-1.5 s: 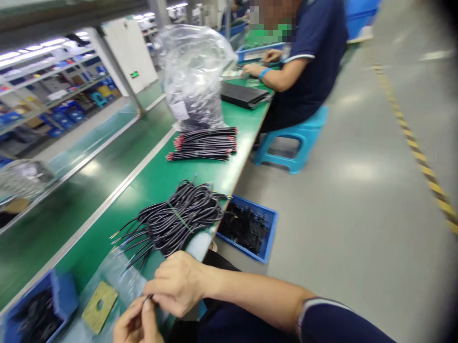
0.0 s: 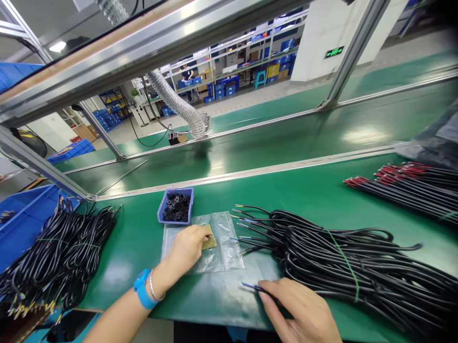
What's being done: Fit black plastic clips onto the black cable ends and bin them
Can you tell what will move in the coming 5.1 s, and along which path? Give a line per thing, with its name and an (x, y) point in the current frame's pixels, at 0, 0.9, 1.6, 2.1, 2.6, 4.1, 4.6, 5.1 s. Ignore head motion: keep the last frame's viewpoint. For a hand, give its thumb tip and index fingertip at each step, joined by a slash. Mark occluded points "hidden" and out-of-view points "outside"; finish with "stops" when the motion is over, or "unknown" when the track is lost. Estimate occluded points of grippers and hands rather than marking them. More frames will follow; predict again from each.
black cable with stripped ends: (262, 291) (268, 282) (271, 293) (266, 297) (267, 296) hidden hidden hidden
small black plastic clip: hidden (239, 271) (257, 291) (272, 297) (273, 295) hidden hidden hidden
black cable with stripped ends: hidden hidden hidden hidden hidden (252, 281) (262, 267) (258, 271)
left hand: (202, 237)/(210, 237) (235, 269)/(232, 280) (270, 306)/(257, 284) (286, 309)/(277, 292) (289, 307)/(279, 292) (182, 208)/(186, 207) unknown
right hand: (266, 292)/(260, 285) (277, 288)/(269, 282) (281, 295)/(274, 293) (280, 294)/(275, 303) (282, 294)/(274, 299) (261, 279)/(255, 276) (267, 269)/(265, 264) (265, 273)/(263, 267)

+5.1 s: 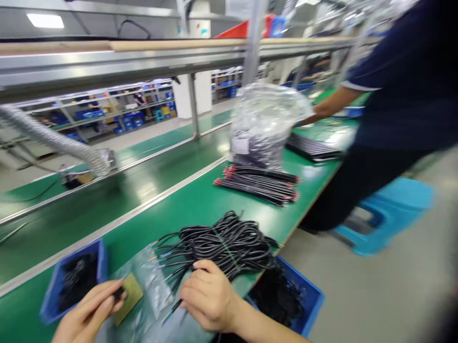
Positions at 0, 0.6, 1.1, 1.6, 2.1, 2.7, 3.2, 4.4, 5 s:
black cable with stripped ends: (177, 304) (176, 307) (176, 301) (177, 304) (179, 307) (180, 312) (190, 317) (201, 339) (202, 329)
small black plastic clip: (119, 293) (140, 298) (160, 303) (161, 306) (163, 311) (176, 315) (192, 311) (205, 334) hidden
left hand: (111, 294)/(119, 285) (134, 302)/(143, 285) (156, 297)/(147, 297) (156, 313)/(148, 299) (160, 320)/(148, 306) (177, 321)/(166, 306) (199, 316)/(194, 306) (200, 341)/(205, 331) outside
right hand: (183, 301)/(182, 295) (186, 297)/(176, 302) (181, 297)/(178, 299) (180, 299)/(180, 302) (183, 304)/(181, 306) (185, 304)/(181, 307) (197, 301)/(193, 311) (205, 317)/(202, 328) (191, 277)/(180, 274)

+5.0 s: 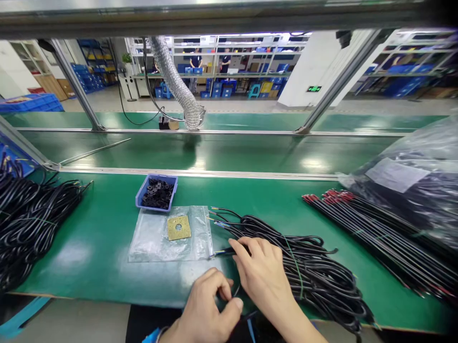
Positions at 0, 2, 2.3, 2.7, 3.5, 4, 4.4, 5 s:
black cable with stripped ends: (237, 293) hidden (243, 282) (234, 285) (239, 285) (238, 285) (235, 282) (235, 281)
small black plastic clip: hidden hidden (239, 286) (230, 290) (235, 290) (234, 291) (229, 289) (230, 288)
black cable with stripped ends: (229, 251) hidden (233, 258) (230, 263) (233, 255) (229, 264) (232, 267) (232, 266)
small black plastic clip: hidden hidden hidden (185, 227) (216, 251) (224, 261) (238, 266) (237, 265)

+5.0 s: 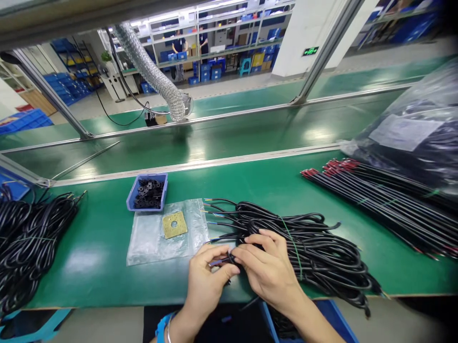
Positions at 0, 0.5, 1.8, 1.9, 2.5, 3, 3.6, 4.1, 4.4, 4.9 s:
black cable with stripped ends: hidden hidden (226, 258) (225, 267) (224, 270) (225, 270) (225, 268) (226, 269) (226, 267) (230, 263)
small black plastic clip: hidden hidden hidden hidden hidden hidden (172, 226) (186, 236) (195, 243) (213, 258)
left hand: (239, 268)/(231, 249) (213, 270)/(217, 244) (223, 277)/(230, 245) (224, 277)/(229, 247) (152, 200)/(155, 194) (152, 197)/(155, 194) (171, 225)/(173, 221) (183, 226)/(185, 231) (180, 227)/(181, 232) (212, 254)/(207, 263)
right hand: (240, 253)/(231, 255) (241, 261)/(236, 264) (234, 267)/(230, 273) (232, 265)/(228, 272) (232, 268)/(224, 272) (232, 268)/(223, 270) (231, 268)/(224, 269) (234, 266)/(225, 269) (235, 265)/(225, 267) (237, 262)/(231, 267)

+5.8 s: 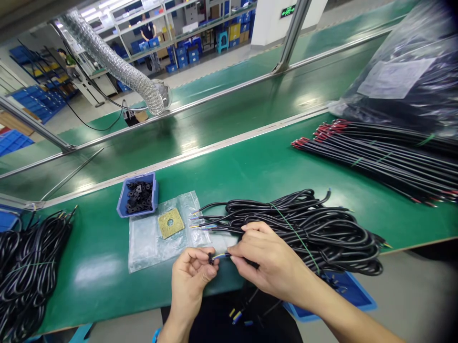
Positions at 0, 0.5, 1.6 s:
small black plastic clip: (211, 258) (211, 255) (232, 259)
left hand: (216, 266)/(205, 260) (218, 263)/(205, 258) (241, 264)/(234, 256)
right hand: (236, 254)/(230, 259) (237, 257)/(230, 265) (246, 253)/(244, 267)

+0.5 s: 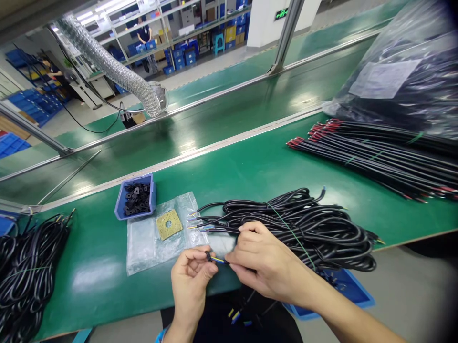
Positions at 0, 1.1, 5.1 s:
small black plastic clip: (209, 256) (230, 259) hidden
left hand: (215, 264)/(203, 259) (239, 265)/(231, 257) unknown
right hand: (234, 258)/(227, 265) (243, 253)/(242, 267) (219, 255)/(224, 256)

